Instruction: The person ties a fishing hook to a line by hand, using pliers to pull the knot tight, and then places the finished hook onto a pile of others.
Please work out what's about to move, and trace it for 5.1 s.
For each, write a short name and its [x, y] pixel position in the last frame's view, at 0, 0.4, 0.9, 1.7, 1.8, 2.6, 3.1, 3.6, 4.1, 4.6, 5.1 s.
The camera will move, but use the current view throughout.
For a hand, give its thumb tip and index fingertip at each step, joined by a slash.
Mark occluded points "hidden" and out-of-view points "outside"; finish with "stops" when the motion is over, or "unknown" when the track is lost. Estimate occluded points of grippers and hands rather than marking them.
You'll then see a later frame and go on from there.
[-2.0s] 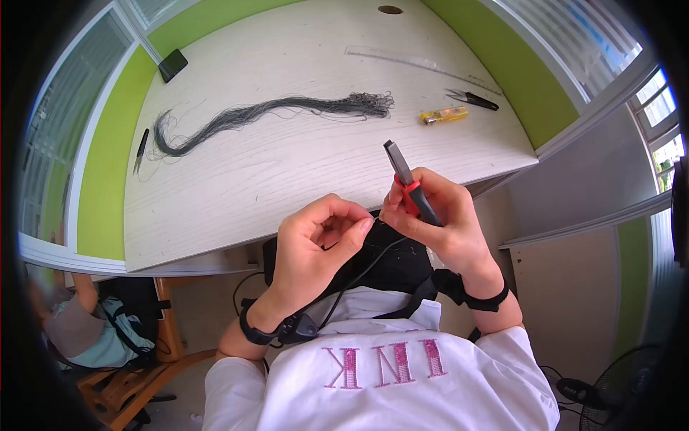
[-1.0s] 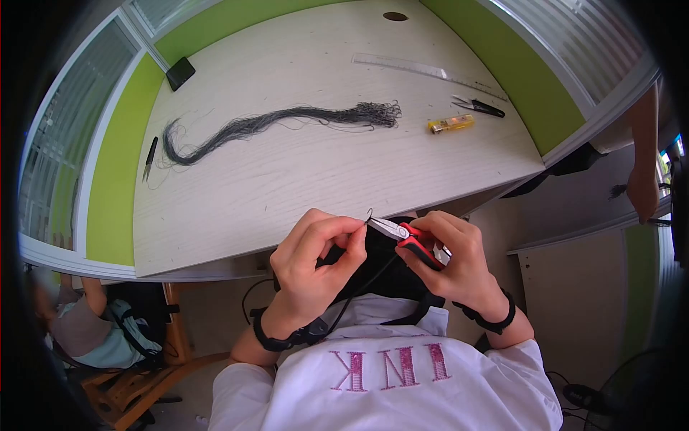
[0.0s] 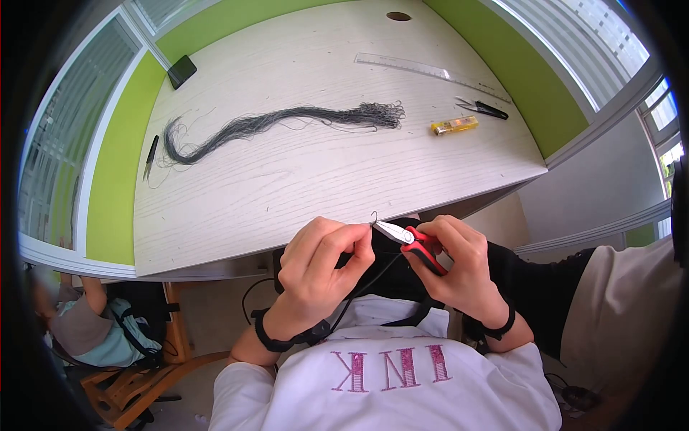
red and black pliers: [412, 239] [414, 238] [417, 236] [419, 237] [429, 231] [465, 204] [446, 211] [447, 210] [493, 187] [416, 184] [404, 181]
single fishing hook with line: [375, 218] [376, 221] [374, 223] [377, 224] [388, 216] [429, 183] [408, 191] [409, 187] [400, 207] [363, 221] [361, 221]
left hand: [361, 231]/[361, 230] [364, 230]/[359, 226] [364, 232]/[359, 229] [367, 234]/[365, 228] [367, 232]/[360, 230] [378, 260]/[358, 267] [322, 220]/[333, 270] [355, 230]/[348, 277] [279, 151]/[290, 205] [294, 144]/[291, 188] unknown
right hand: [412, 253]/[419, 236] [417, 250]/[424, 233] [427, 248]/[431, 228] [432, 246]/[435, 225] [439, 242]/[443, 223] [469, 215]/[477, 200] [451, 228]/[458, 209] [452, 226]/[457, 211] [477, 197]/[488, 190] [387, 224]/[390, 196] [371, 222]/[385, 207]

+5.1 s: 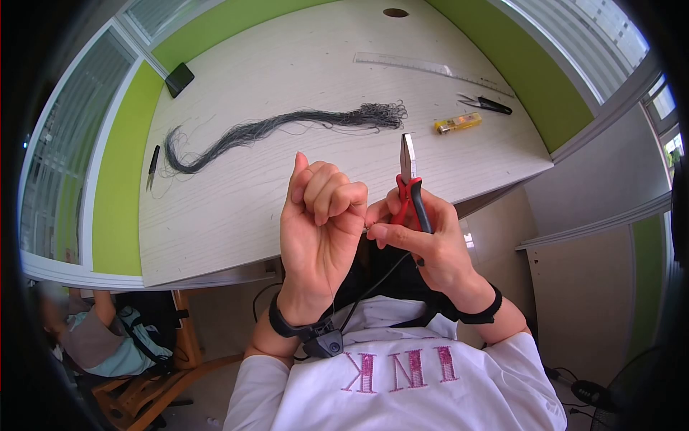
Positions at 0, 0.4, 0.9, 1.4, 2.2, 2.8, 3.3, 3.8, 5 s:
red and black pliers: [409, 185] [435, 172] [416, 206] [412, 219] [410, 184] [415, 211] [412, 212] [413, 212] [440, 189]
single fishing hook with line: [367, 228] [384, 211] [381, 210] [375, 212] [377, 211] [364, 202] [367, 205] [367, 204] [402, 161]
right hand: [377, 229]/[391, 213] [396, 215]/[414, 201] [402, 219]/[405, 196] [397, 230]/[399, 202] [388, 210]/[393, 194] [429, 211]/[426, 191] [431, 214]/[423, 195] [426, 212]/[424, 196] [442, 202]/[445, 187]

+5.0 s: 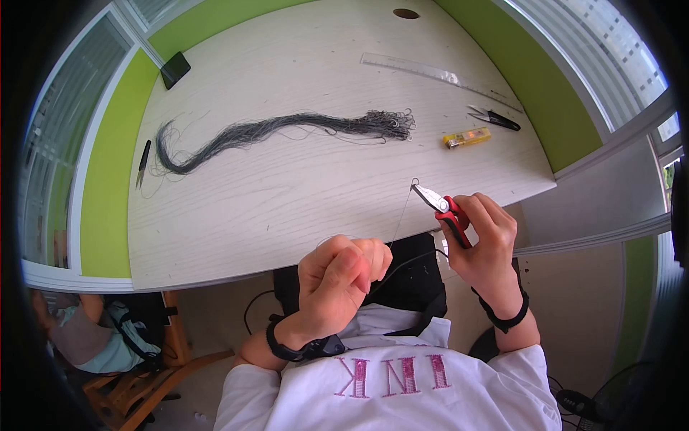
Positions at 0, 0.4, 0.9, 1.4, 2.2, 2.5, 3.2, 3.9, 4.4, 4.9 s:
red and black pliers: [447, 210] [449, 207] [448, 201] [459, 188] [458, 171] [444, 140] [391, 164] [385, 43] [389, 46] [382, 82]
single fishing hook with line: [415, 183] [418, 179] [412, 181] [421, 173] [409, 170] [407, 167] [400, 102] [394, 63] [400, 63] [400, 64]
left hand: [345, 249]/[351, 284] [359, 240]/[353, 280] [273, 234]/[282, 258] [165, 211]/[166, 226] [159, 205]/[164, 215] [148, 186]/[155, 198] [135, 149]/[142, 163] [197, 87]/[197, 105] [194, 99]/[196, 94] [188, 131]/[187, 126]
right hand: [447, 223]/[454, 210] [448, 220]/[454, 208] [457, 219]/[461, 204] [474, 202]/[474, 187] [477, 184]/[474, 170] [454, 154]/[460, 139] [415, 165]/[413, 154] [401, 57]/[401, 52] [399, 60]/[399, 51] [388, 105]/[402, 88]

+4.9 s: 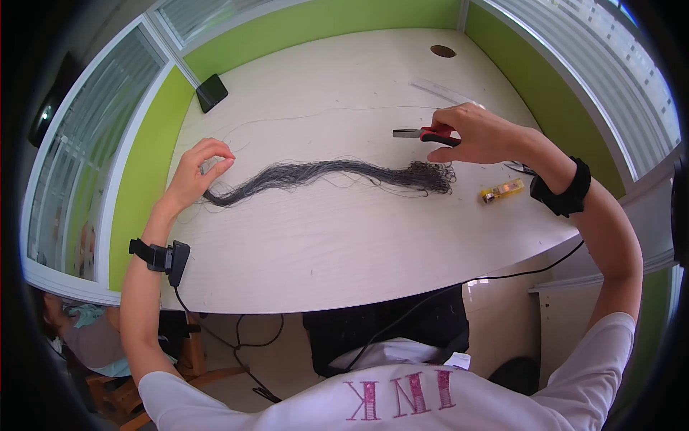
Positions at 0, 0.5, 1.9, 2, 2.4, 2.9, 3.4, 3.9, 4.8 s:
red and black pliers: [426, 134] [404, 181] [528, 154] [526, 151] [512, 122] [498, 97] [559, 136] [604, 171] [507, 332]
bundle of dark lines with hooks: [321, 168] [314, 198] [385, 197] stops
yellow lighter: [502, 191] hidden [523, 161] [522, 158] [525, 158] stops
black thread snips: [519, 167] [519, 167] [529, 160] [527, 157] [528, 153] stops
clear plastic ruler: [459, 99] [459, 99] [459, 99] [459, 99] [481, 110] [488, 103] stops
left hand: [230, 166]/[228, 160] [200, 222]/[196, 216] [372, 207]/[370, 205] [366, 201]/[364, 200] [353, 172]/[348, 173] [372, 159]/[371, 133] [490, 178]/[462, 135] [511, 251]/[500, 185] [393, 363]/[380, 364]
right hand: [432, 159]/[444, 139] [430, 194]/[425, 175] [530, 169]/[537, 160] [528, 165]/[537, 157] [517, 134]/[526, 130] [508, 115]/[516, 115] [562, 158]/[570, 150] [597, 186]/[601, 175] [513, 355]/[505, 343]

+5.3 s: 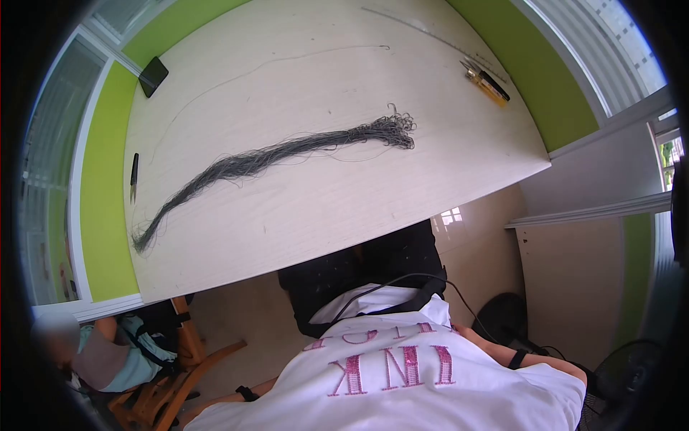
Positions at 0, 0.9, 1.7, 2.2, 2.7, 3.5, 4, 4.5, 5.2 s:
red and black pliers: [473, 283] [458, 297] [448, 308] [456, 304] [422, 284] [424, 296] [438, 141] [425, 100] [379, 89]
left hand: [303, 360]/[307, 355] [298, 362]/[305, 357] [307, 355]/[315, 348] [308, 348]/[312, 333] [301, 353]/[302, 339] [318, 333]/[322, 319] [343, 158]/[343, 155] [351, 132]/[350, 125] [337, 128]/[336, 126]
right hand: [441, 346]/[446, 330] [450, 315]/[460, 298] [442, 329]/[448, 311] [450, 318]/[459, 307] [426, 299]/[430, 284] [429, 320]/[424, 300] [438, 165]/[443, 143] [428, 123]/[429, 110] [403, 111]/[400, 93]

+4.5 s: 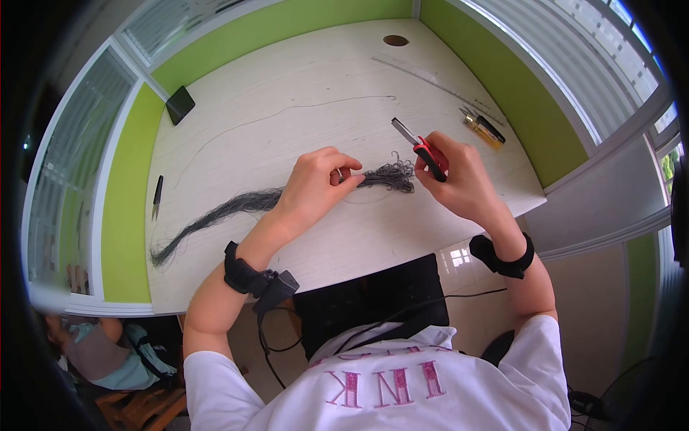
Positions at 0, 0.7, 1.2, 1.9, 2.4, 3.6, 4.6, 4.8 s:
red and black pliers: [422, 149] [384, 137] [389, 135] [583, 140] hidden [380, 240] [384, 248] [385, 242]
single fishing hook with line: [395, 155] [396, 157] [397, 155] [537, 160] hidden [354, 235] [338, 229] [340, 230]
left hand: [358, 177]/[357, 171] [345, 173]/[345, 171] [342, 171]/[341, 171] [350, 191]/[348, 176] [383, 205]/[384, 168] [345, 246]/[347, 233] [328, 239]/[326, 233] [328, 241]/[327, 235]
right hand: [424, 169]/[426, 157] [405, 157]/[402, 141] [408, 149]/[405, 137] [551, 167]/[563, 154] unknown

